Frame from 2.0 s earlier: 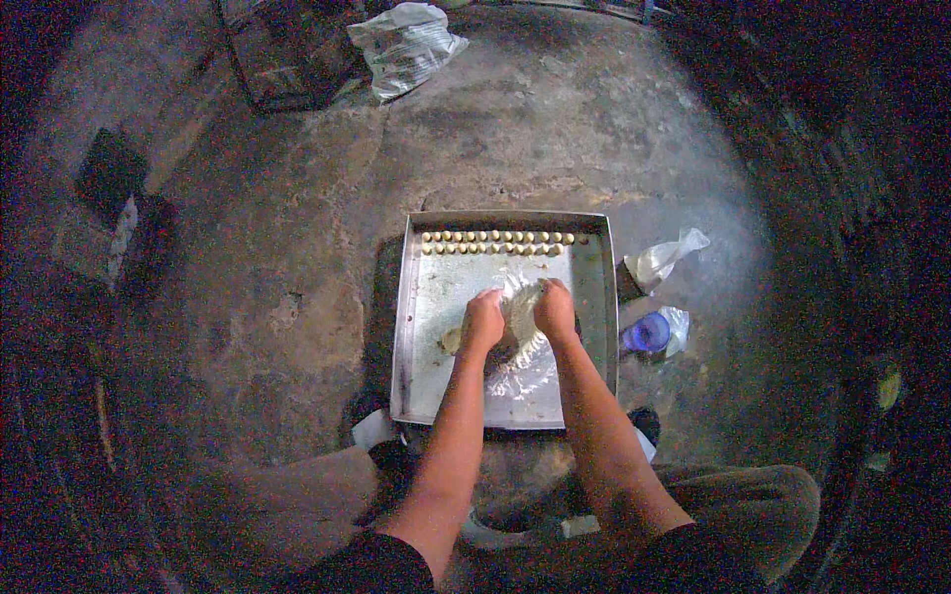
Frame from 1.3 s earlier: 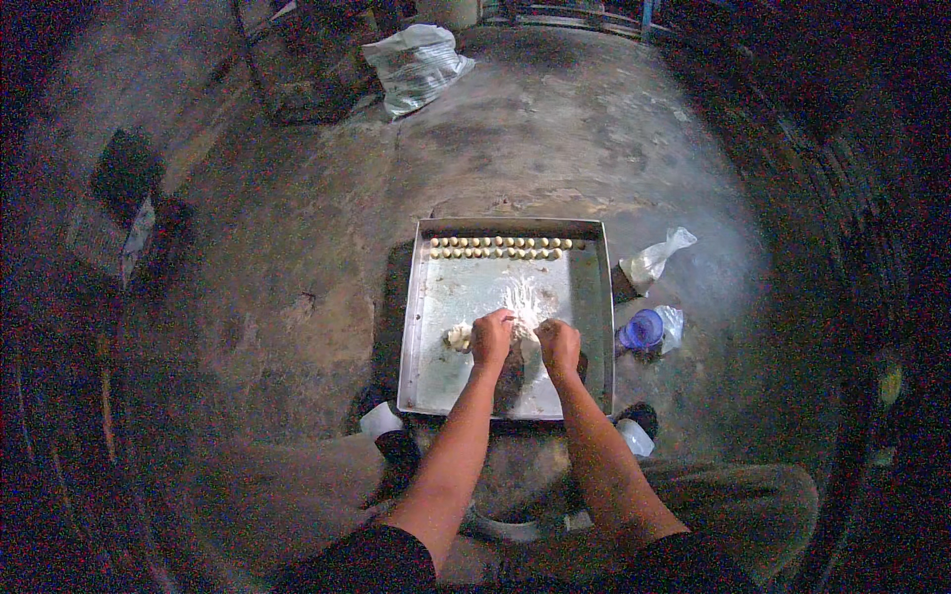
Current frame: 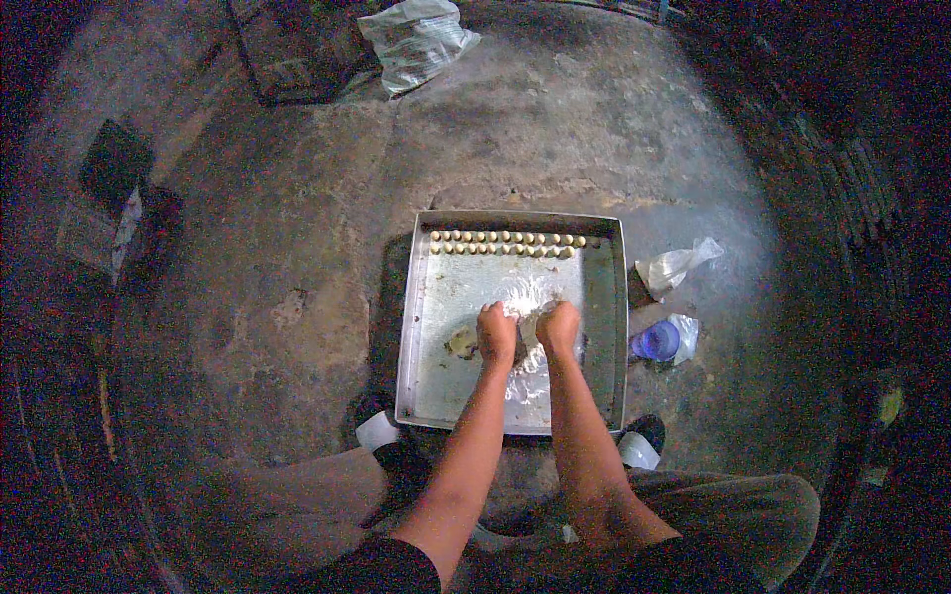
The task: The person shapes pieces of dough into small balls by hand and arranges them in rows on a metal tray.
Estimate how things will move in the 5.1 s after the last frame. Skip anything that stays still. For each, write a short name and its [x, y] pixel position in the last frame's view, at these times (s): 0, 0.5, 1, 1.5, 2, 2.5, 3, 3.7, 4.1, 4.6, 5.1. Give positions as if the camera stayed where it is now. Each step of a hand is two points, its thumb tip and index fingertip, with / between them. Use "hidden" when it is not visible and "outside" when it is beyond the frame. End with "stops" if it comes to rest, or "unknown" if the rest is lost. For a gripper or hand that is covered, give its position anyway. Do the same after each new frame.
floury piece of dough: [526, 321] [529, 317] [531, 318] [528, 319] [514, 341] [541, 341] [533, 338] [513, 338] [520, 335] [526, 336] [532, 337]
left hand: [509, 316]/[499, 304] [524, 324]/[505, 311] [514, 299]/[505, 288] [504, 323]/[507, 302] [494, 332]/[491, 314] [522, 374]/[532, 339] [522, 377]/[523, 343] [490, 367]/[484, 340] [506, 339]/[497, 312] [529, 319]/[528, 300] [514, 322]/[517, 315]
right hand: [550, 313]/[551, 310] [554, 317]/[556, 312] [554, 317]/[555, 308] [554, 309]/[552, 293] [531, 358]/[525, 337] [561, 346]/[567, 321] [543, 347]/[564, 324] [506, 365]/[530, 330] [518, 357]/[540, 323] [530, 327]/[535, 298] [552, 334]/[554, 328]

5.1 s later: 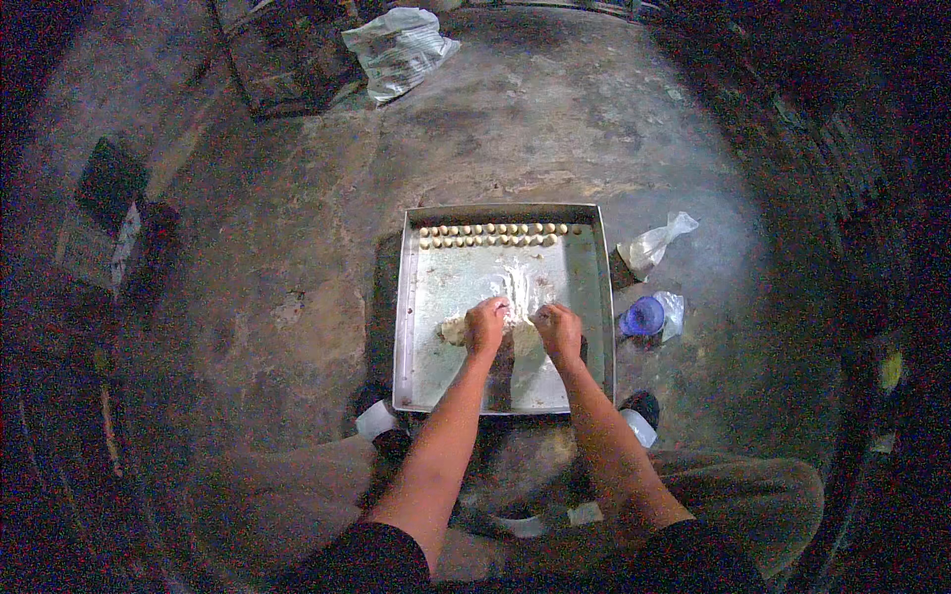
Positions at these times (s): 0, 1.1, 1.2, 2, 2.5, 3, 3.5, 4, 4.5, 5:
floury piece of dough: [520, 322] [491, 330] [490, 329] [532, 325] [523, 318] [511, 323] [526, 326] [507, 317] [521, 315] [503, 323]
left hand: [502, 308]/[505, 302] [479, 330]/[477, 319] [483, 332]/[481, 319] [520, 338]/[524, 320] [521, 327]/[522, 312] [504, 325]/[501, 314] [511, 328]/[517, 319] [507, 324]/[507, 307] [516, 319]/[514, 307] [500, 324]/[492, 319]
right hand: [539, 319]/[542, 313] [496, 341]/[509, 313] [494, 341]/[496, 314] [542, 328]/[550, 322] [529, 319]/[528, 319] [524, 329]/[520, 317] [542, 325]/[546, 321] [518, 322]/[518, 315] [531, 310]/[533, 306] [509, 332]/[508, 322]

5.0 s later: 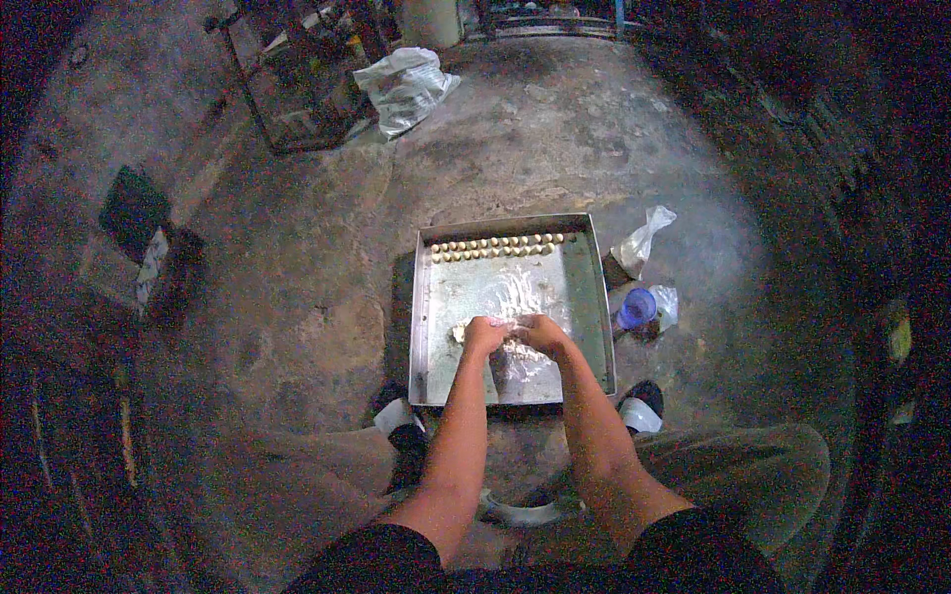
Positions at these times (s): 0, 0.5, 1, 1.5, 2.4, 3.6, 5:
left hand: [507, 329]/[500, 326] [507, 329]/[509, 316] [505, 334]/[503, 332] [510, 336]/[502, 320] [516, 325]/[511, 326] [522, 317]/[518, 320] [509, 324]/[503, 323]
right hand: [516, 337]/[514, 330] [549, 326]/[547, 323] [522, 328]/[522, 325] [532, 330]/[534, 320] [540, 320]/[531, 323] [532, 323]/[530, 321] [518, 321]/[519, 323]

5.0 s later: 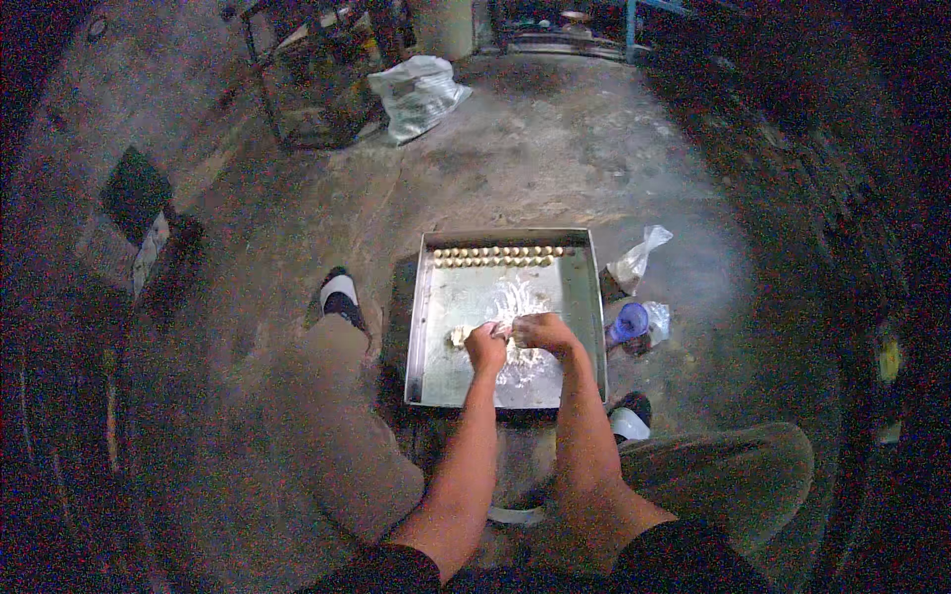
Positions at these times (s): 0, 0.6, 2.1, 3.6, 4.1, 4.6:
left hand: [506, 329]/[500, 328] [511, 352]/[506, 355] [518, 331]/[515, 328] [489, 332]/[486, 319] [522, 347]/[520, 328] [533, 343]/[537, 340]
right hand: [515, 326]/[515, 328] [543, 318]/[541, 318] [527, 338]/[530, 337] [526, 337]/[530, 333] [542, 310]/[537, 310] [553, 316]/[545, 320]

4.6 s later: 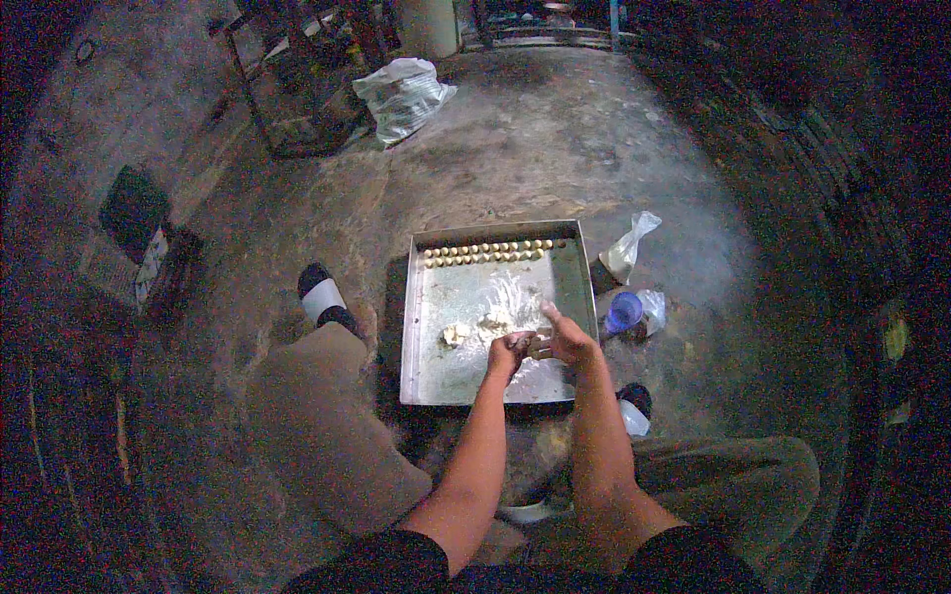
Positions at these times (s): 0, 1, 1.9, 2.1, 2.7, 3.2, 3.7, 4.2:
blue plastic cup: [624, 312] [624, 312] [624, 312] [624, 312] [627, 311] [602, 286] [539, 318] [535, 326]
left hand: [526, 338]/[531, 335] [538, 355]/[520, 330] [514, 340]/[512, 339] [512, 339]/[505, 339] [495, 342]/[493, 340] stops
right hand: [544, 310]/[538, 314] [538, 315]/[537, 306] [540, 334]/[543, 329] [584, 295]/[592, 294] [606, 317]/[647, 305] [585, 299]/[618, 273] [538, 338]/[553, 301] [538, 346]/[547, 308]

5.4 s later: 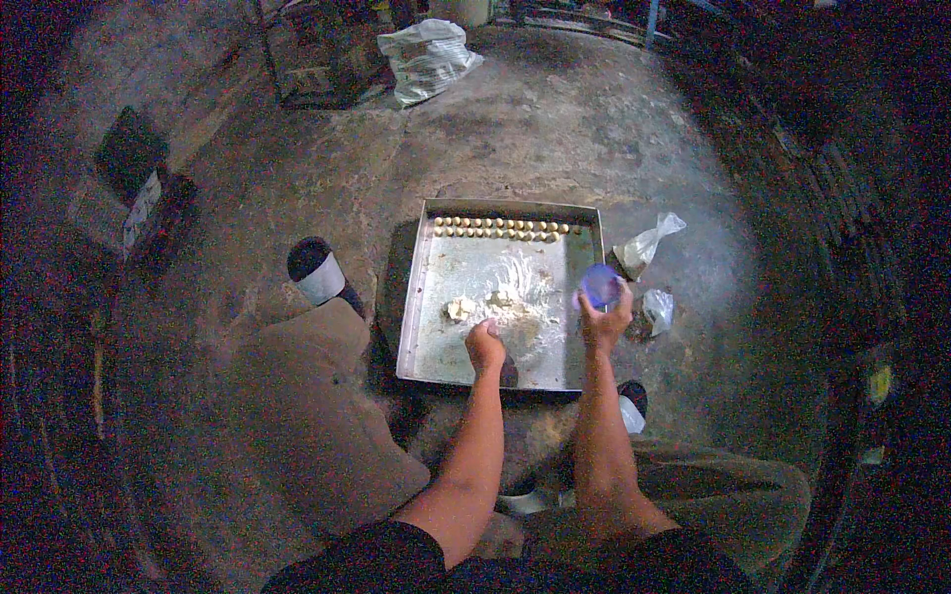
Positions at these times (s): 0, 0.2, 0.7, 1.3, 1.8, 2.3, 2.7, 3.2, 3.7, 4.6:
blue plastic cup: [599, 288] [644, 289] [640, 298] [629, 310] stops
left hand: [494, 330]/[492, 326] [499, 334]/[494, 320] [499, 332]/[495, 325] [503, 322]/[503, 314] [509, 311]/[509, 297] [487, 303]/[486, 296] [512, 299]/[512, 291] [500, 315]/[501, 306] [505, 325]/[508, 316] [505, 328]/[503, 320]
right hand: [585, 292]/[618, 279] [626, 288]/[662, 288] [624, 300]/[658, 296] [607, 301]/[631, 301] [535, 315]/[542, 309] [516, 279]/[511, 265] [536, 307]/[533, 303] [532, 329]/[541, 302] [534, 333]/[549, 322] [553, 320]/[553, 314]

